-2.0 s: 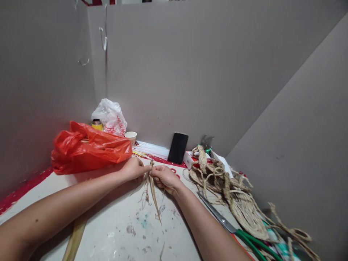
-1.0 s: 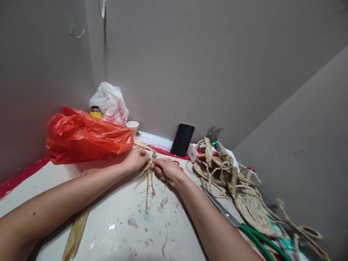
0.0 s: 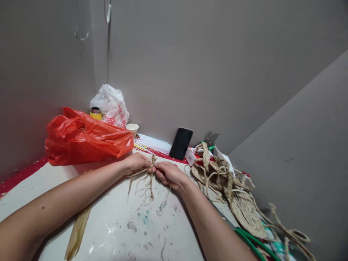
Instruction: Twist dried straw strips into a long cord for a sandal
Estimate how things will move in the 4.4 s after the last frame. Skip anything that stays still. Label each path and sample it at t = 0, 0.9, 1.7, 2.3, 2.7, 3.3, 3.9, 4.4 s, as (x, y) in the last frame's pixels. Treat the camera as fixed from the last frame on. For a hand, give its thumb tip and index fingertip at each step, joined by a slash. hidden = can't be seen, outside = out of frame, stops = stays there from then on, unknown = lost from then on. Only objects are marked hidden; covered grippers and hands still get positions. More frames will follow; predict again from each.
left hand: (157, 166)/(154, 169) (154, 166)/(151, 170) (153, 167)/(153, 170) (152, 170)/(153, 169) (151, 155)/(145, 166) (152, 165)/(149, 166) (152, 167)/(149, 165) (153, 166)/(152, 165)

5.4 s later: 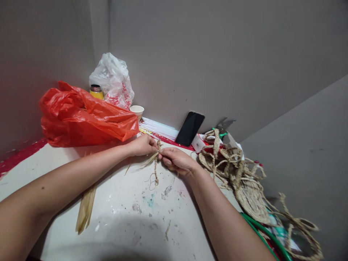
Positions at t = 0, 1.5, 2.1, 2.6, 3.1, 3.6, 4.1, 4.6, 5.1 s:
twisted straw cord with loose strands: (157, 154) (163, 152) (161, 153) (158, 154) stops
left hand: (157, 151)/(158, 154) (168, 148)/(159, 154) (158, 150)/(158, 153) (162, 151)/(155, 155) (161, 152)/(158, 156) (163, 151)/(155, 152) (164, 150)/(160, 152) (162, 153)/(160, 156) (159, 154)/(155, 157)
right hand: (159, 152)/(160, 158) (162, 147)/(168, 151) (161, 150)/(162, 157) (158, 151)/(161, 157) (163, 156)/(162, 161) (159, 162)/(161, 170) (162, 141)/(163, 152) (159, 149)/(165, 156) (158, 152)/(165, 156)

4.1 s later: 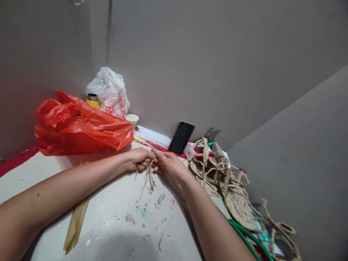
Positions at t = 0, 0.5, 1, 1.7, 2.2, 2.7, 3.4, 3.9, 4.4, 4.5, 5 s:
twisted straw cord with loose strands: (152, 162) (153, 162) (153, 164) (156, 161) (160, 160) (157, 161) (156, 163) (161, 164) (156, 165) stops
wide dried straw strip: (80, 208) (80, 208) (80, 208) (80, 208) (80, 208) (80, 208) (77, 201) (144, 181) (146, 181) (145, 181) (148, 183)
left hand: (158, 159)/(154, 160) (156, 161)/(154, 165) (153, 163)/(149, 166) (155, 161)/(146, 163) (138, 151)/(139, 153) (133, 162)/(133, 164) (101, 174)/(102, 166) (155, 161)/(156, 156) (152, 162)/(154, 158) stops
right hand: (156, 150)/(157, 161) (154, 158)/(159, 164) (153, 160)/(159, 165) (158, 158)/(161, 161) (162, 161)/(165, 163) (159, 163)/(161, 167) (158, 162)/(161, 167) (158, 159)/(162, 164) (155, 159)/(162, 163) stops

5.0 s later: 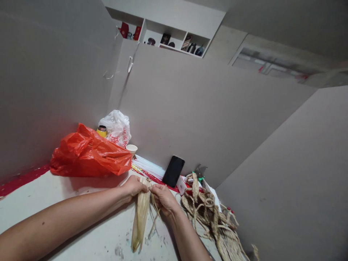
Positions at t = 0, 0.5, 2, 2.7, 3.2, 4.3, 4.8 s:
twisted straw cord with loose strands: (152, 195) (149, 191) (149, 189) (151, 189) (150, 186) (151, 189) (151, 191)
wide dried straw strip: (141, 212) (130, 161) (109, 182) stops
left hand: (148, 191)/(148, 188) (149, 139)/(142, 138) (147, 178)/(144, 183) (148, 185)/(146, 188) (147, 183)/(146, 187) (152, 190)/(147, 191) (152, 189)/(148, 192)
right hand: (149, 186)/(156, 193) (148, 191)/(156, 195) (151, 188)/(155, 193) (151, 187)/(155, 191) (151, 185)/(153, 189) (151, 187)/(154, 194) (147, 188)/(149, 195)

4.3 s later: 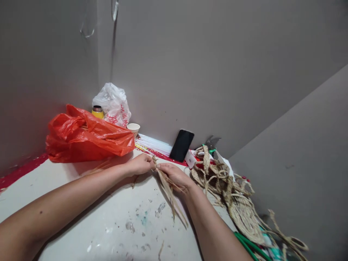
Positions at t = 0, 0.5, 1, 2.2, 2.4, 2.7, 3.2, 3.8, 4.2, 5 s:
wide dried straw strip: (99, 168) (99, 168) (99, 168) (99, 168) (99, 168) (99, 168) (99, 168) (99, 168) (99, 168) (93, 187)
left hand: (157, 168)/(152, 170) (158, 167)/(153, 170) (156, 166)/(153, 171) (156, 166)/(150, 167) (157, 167)/(153, 168) (158, 168)/(155, 173) (154, 169)/(151, 173) (152, 174)/(150, 173) (154, 192)/(150, 194) (112, 170)/(109, 168)

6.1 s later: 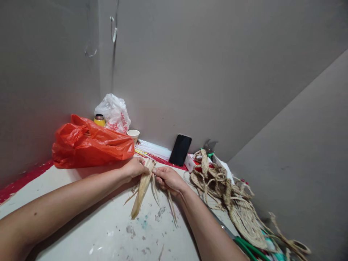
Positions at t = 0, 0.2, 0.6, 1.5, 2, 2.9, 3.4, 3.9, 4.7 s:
wide dried straw strip: (142, 188) (143, 188) (146, 188) (154, 165) (135, 167) (102, 171) (102, 171) (102, 171) hidden
left hand: (149, 173)/(145, 166) (151, 174)/(147, 167) (151, 176)/(150, 167) (158, 156)/(156, 149) unknown

